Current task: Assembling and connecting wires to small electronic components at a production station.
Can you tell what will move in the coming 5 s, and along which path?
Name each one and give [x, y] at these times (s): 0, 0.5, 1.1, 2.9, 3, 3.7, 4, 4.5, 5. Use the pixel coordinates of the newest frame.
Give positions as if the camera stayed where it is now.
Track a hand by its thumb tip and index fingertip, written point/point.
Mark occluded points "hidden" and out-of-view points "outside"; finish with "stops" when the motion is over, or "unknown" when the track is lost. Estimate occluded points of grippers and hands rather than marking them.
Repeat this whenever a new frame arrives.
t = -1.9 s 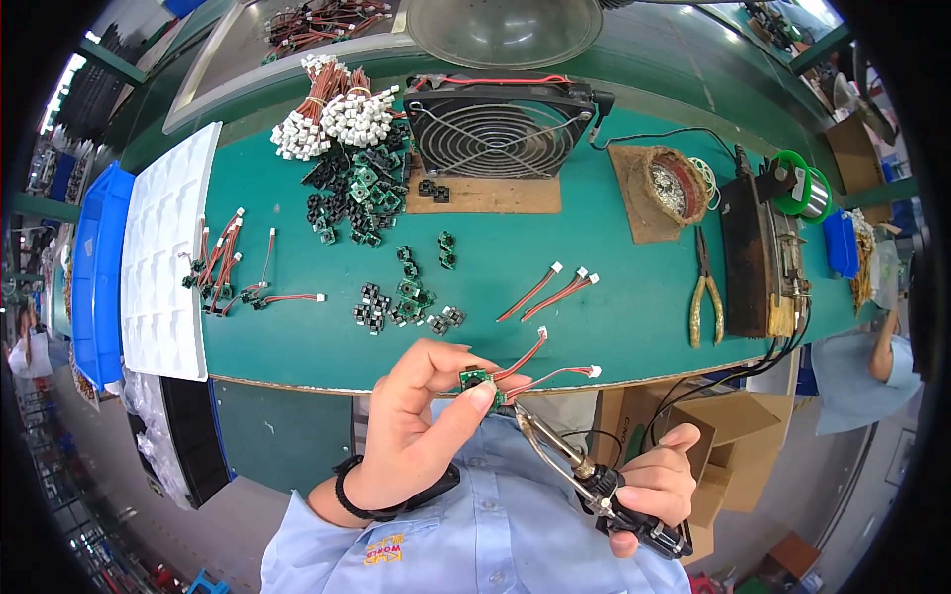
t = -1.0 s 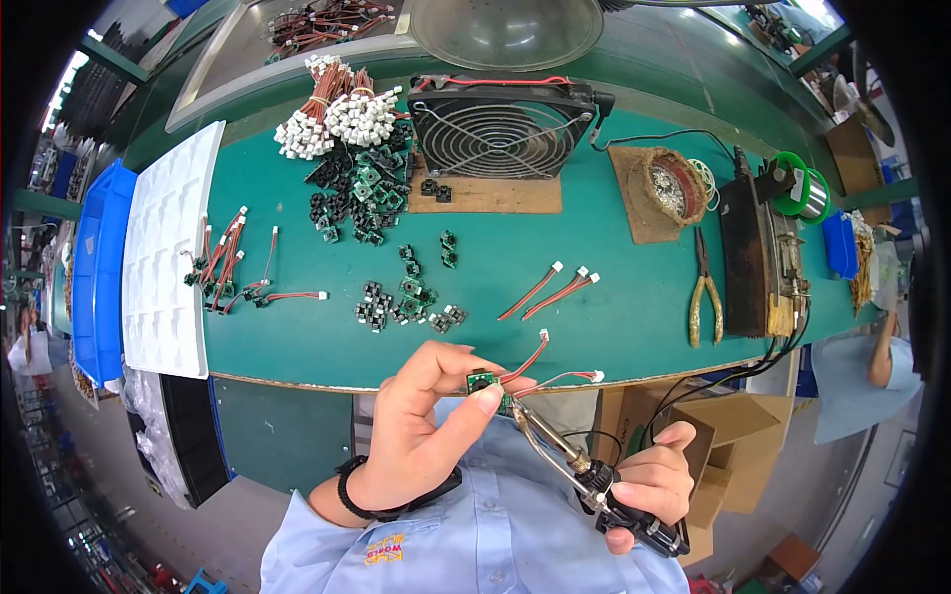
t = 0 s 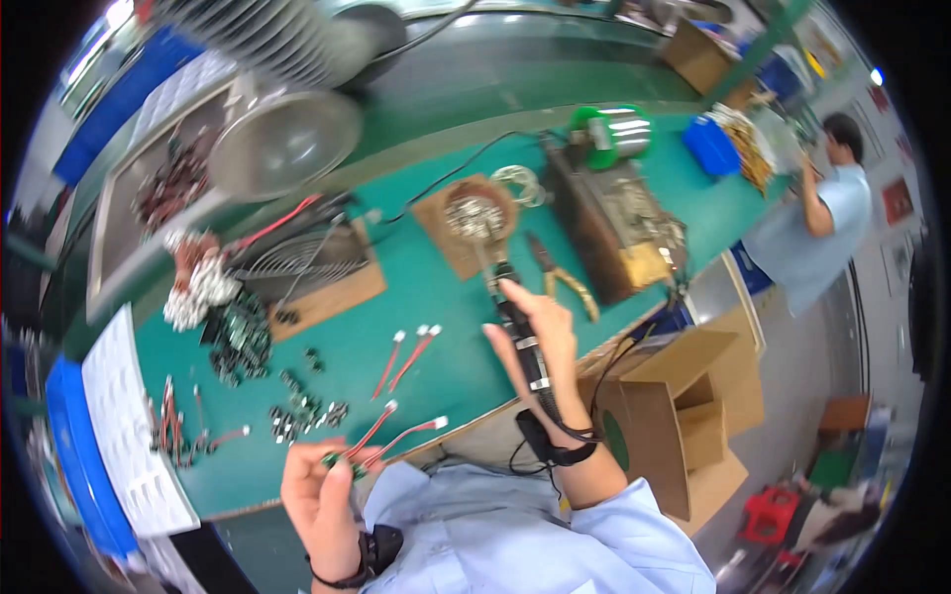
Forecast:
black soldering iron: [514, 312] [599, 364] [691, 367] [614, 353] [611, 350] [626, 297] [587, 297] [547, 304] [529, 323]
pair of green circuit boards with red wires: [364, 453] [456, 417] [448, 362] [173, 339] stops
bunch of wired circuit boards: [174, 431] [174, 431] [174, 431] [207, 413] [203, 409] [159, 191] hidden hidden hidden
left hand: [351, 467]/[348, 448] [417, 418]/[419, 398] [408, 376]/[402, 353] [216, 429]/[201, 418] [207, 427]/[194, 417] [156, 201]/[147, 185] [123, 321]/[110, 302] [236, 456]/[211, 446] [186, 396]/[156, 363]
right hand: [506, 333]/[519, 290] [559, 398]/[587, 378] [659, 404]/[678, 382] [592, 386]/[608, 364] [590, 382]/[607, 361] [598, 346]/[616, 322] [560, 338]/[574, 316] [533, 339]/[542, 318] [517, 362]/[524, 351]

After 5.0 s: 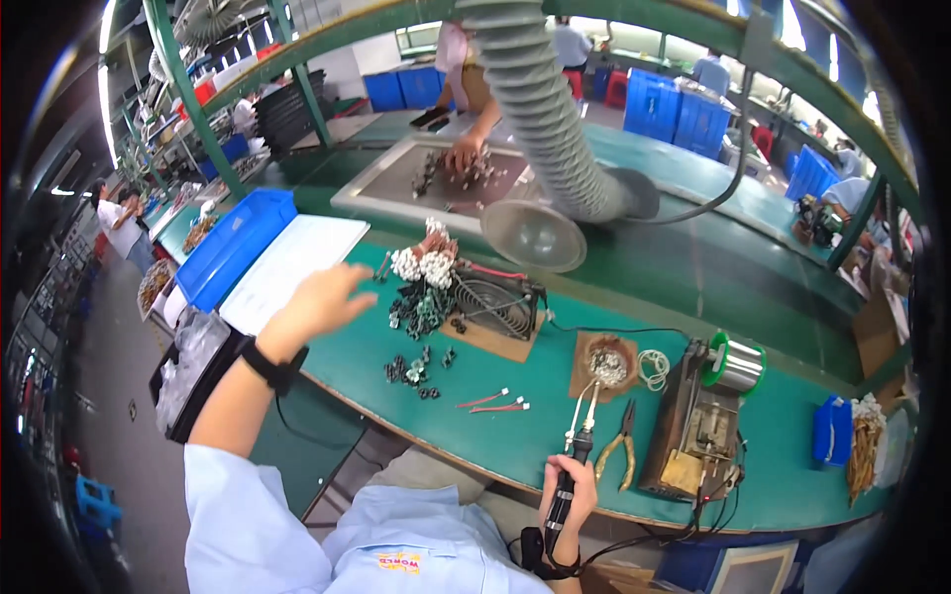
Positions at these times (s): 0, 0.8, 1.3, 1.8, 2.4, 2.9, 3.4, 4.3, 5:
black soldering iron: [578, 450] [566, 441] [569, 432] [557, 444] [652, 444] [691, 382] [702, 382] [663, 383] [663, 383]
bundle of red wires with white connectors: [412, 260] [412, 260] [412, 260] [412, 260] [400, 266] [316, 207] [340, 262] [423, 413] [447, 402]
pale rubber band: hidden hidden hidden hidden hidden hidden hidden [429, 416] [454, 401]
left hand: [368, 299]/[370, 270] [480, 424]/[480, 414] [396, 375]/[386, 339] [408, 335]/[407, 299] [401, 281]/[401, 260] [312, 226]/[312, 207] unknown
right hand: [549, 469]/[559, 462] [548, 472]/[552, 462] [550, 478]/[567, 469] [549, 484]/[566, 476] [648, 482]/[676, 465] [716, 428]/[702, 398] [721, 421]/[709, 399] [450, 429]/[448, 410] [468, 427]/[469, 408]

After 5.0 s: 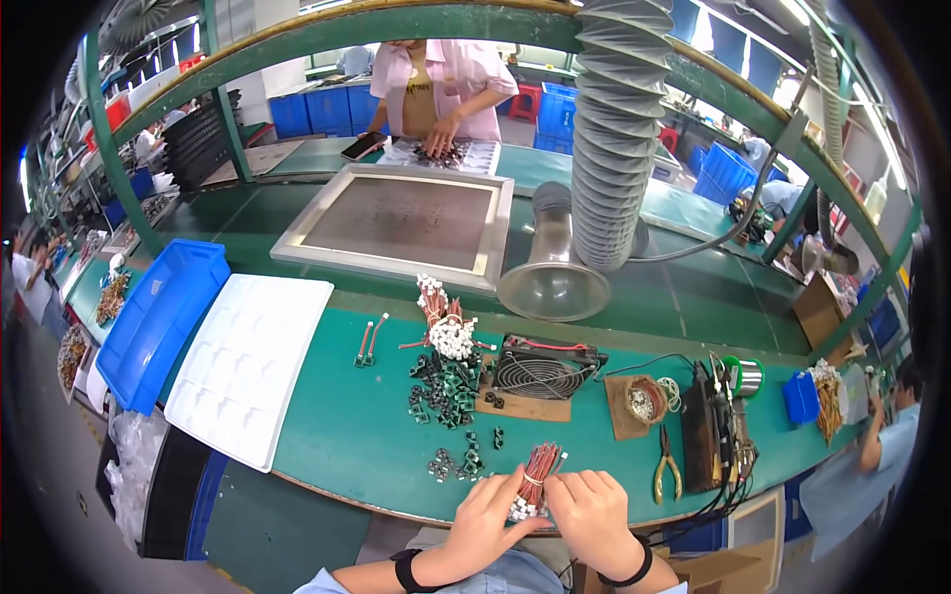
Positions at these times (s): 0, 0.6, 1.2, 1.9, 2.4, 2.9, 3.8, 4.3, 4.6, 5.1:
bundle of red wires with white connectors: [532, 484] [546, 490] [568, 510] [567, 518] [542, 524] [550, 530] [531, 524] [522, 499] [526, 491] [527, 476]
pale rubber band: [532, 480] [549, 483] [558, 496] [569, 512] [544, 519] [569, 507] [562, 499] [552, 498] [555, 487] [558, 491]
left hand: [544, 518]/[522, 467] [543, 516]/[535, 475] [390, 374]/[372, 348] [425, 445]/[416, 403] [559, 540]/[566, 521] [561, 553]/[563, 549] [535, 542]/[567, 531] [526, 513]/[555, 492] [532, 496]/[548, 491] [534, 470]/[548, 470]
right hand: [557, 499]/[555, 482] [569, 488]/[569, 485] [585, 503]/[590, 497] [585, 507]/[590, 501] [565, 516]/[567, 511] [608, 478]/[612, 477] [632, 441]/[626, 444] [585, 484]/[580, 483] [579, 477]/[578, 473] [586, 502]/[591, 495]

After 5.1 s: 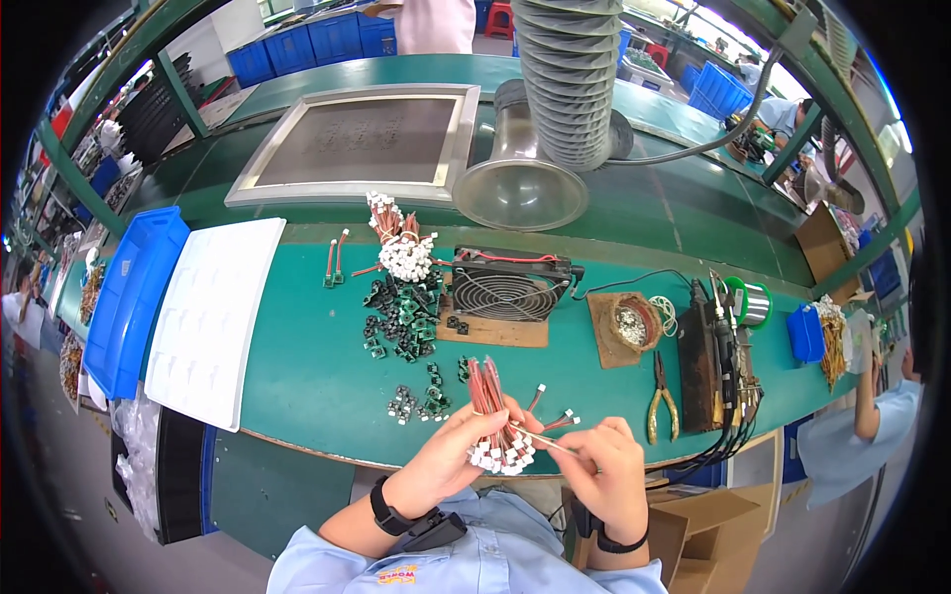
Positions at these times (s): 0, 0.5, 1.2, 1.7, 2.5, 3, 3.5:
bundle of red wires with white connectors: [495, 420] [518, 411] [546, 409] [527, 398] [503, 410] [554, 419] hidden
pale rubber band: [535, 437] [518, 419] [541, 400] [555, 387] [555, 394] [551, 406] hidden
left hand: [502, 414]/[520, 413] [543, 434]/[535, 404] [556, 428]/[545, 403] [541, 416]/[546, 406] [523, 422]/[534, 412] [554, 438]/[552, 420] [537, 433]/[539, 417]
right hand: [568, 449]/[573, 442] [547, 430]/[549, 415] [571, 380]/[574, 380] [606, 345]/[596, 352] [571, 385]/[578, 371] [540, 414]/[563, 318] [479, 424]/[472, 404]

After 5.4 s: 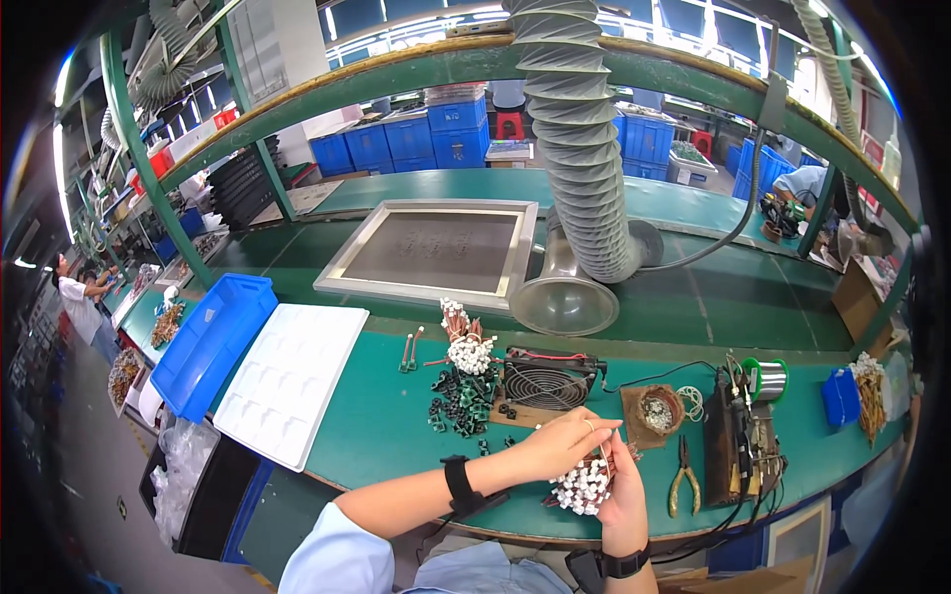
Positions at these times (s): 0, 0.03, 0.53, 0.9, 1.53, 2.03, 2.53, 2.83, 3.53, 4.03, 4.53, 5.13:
bundle of red wires with white connectors: [585, 478] [587, 478] [589, 492] [603, 487] [597, 501] [607, 495] [615, 499] [628, 507] [647, 517] [671, 521] [597, 495] [558, 461]
pale rubber band: hidden hidden hidden hidden [618, 445] [627, 446] [653, 382] [661, 382] [676, 381] [685, 380] stops
left hand: [602, 432]/[615, 421] [605, 431]/[617, 423] [624, 428]/[629, 443] [641, 423]/[642, 442] [654, 408]/[649, 424] [664, 411]/[664, 421] [665, 387]/[660, 391] [693, 379]/[685, 379] [682, 375]/[685, 365] [580, 511]/[589, 488] [536, 509]/[549, 481] [453, 400]/[454, 377]
right hand: [623, 432]/[604, 438] [623, 431]/[603, 434] [629, 439]/[608, 445] [631, 444]/[621, 448] [618, 461]/[607, 456] [614, 470]/[606, 460] [618, 472]/[613, 468] [636, 481]/[633, 477] [656, 490]/[653, 487] [690, 495]/[684, 492] [599, 495]/[597, 480] [543, 488]/[561, 436]

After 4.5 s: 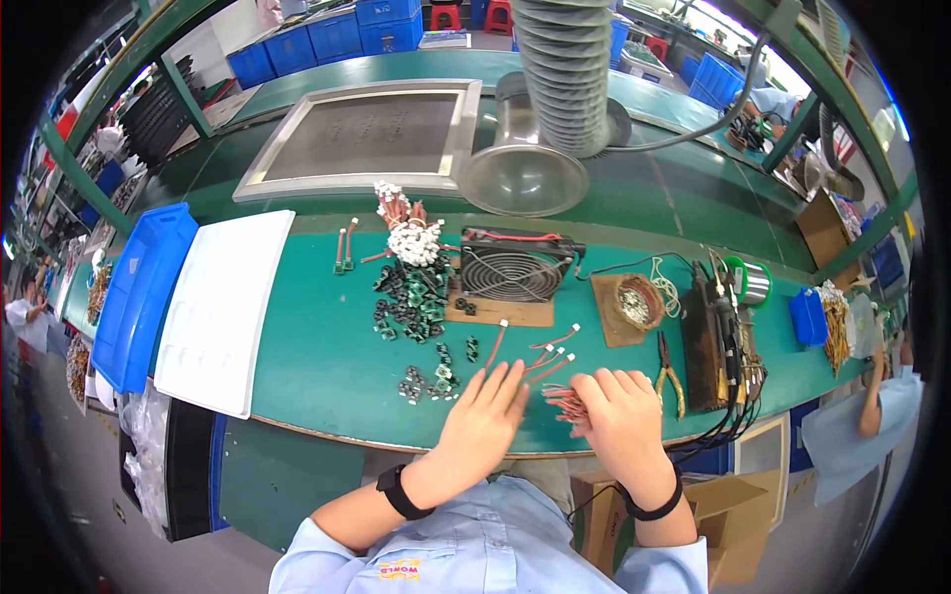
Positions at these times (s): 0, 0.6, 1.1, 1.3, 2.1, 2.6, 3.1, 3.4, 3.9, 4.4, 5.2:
black soldering iron: [725, 315] [725, 315] [725, 315] [725, 315] [746, 305] [660, 377] [642, 408] [606, 409] [633, 407] [556, 430] [605, 408]
bundle of red wires with white connectors: [582, 404] [531, 364] [551, 366] stops
short red wires with white plugs: hidden hidden hidden hidden hidden hidden hidden [548, 408] [550, 403] [519, 450] [567, 435]
left hand: [513, 423]/[524, 389] [400, 301]/[399, 274] [434, 291]/[440, 270] [431, 283]/[448, 269] [451, 453]/[463, 434] [460, 454]/[469, 436] [510, 432]/[511, 405] [521, 422]/[522, 406] [518, 418]/[523, 406] [512, 458]/[511, 446] [454, 397]/[447, 382]
right hand: [584, 404]/[583, 388] [518, 398]/[533, 335] [616, 429]/[638, 380] [683, 418]/[677, 389] [752, 339]/[728, 313] [640, 400]/[659, 375] [611, 431]/[636, 420] [577, 433]/[589, 423] [590, 429]/[610, 422] [539, 475]/[539, 454] [564, 445]/[589, 434]

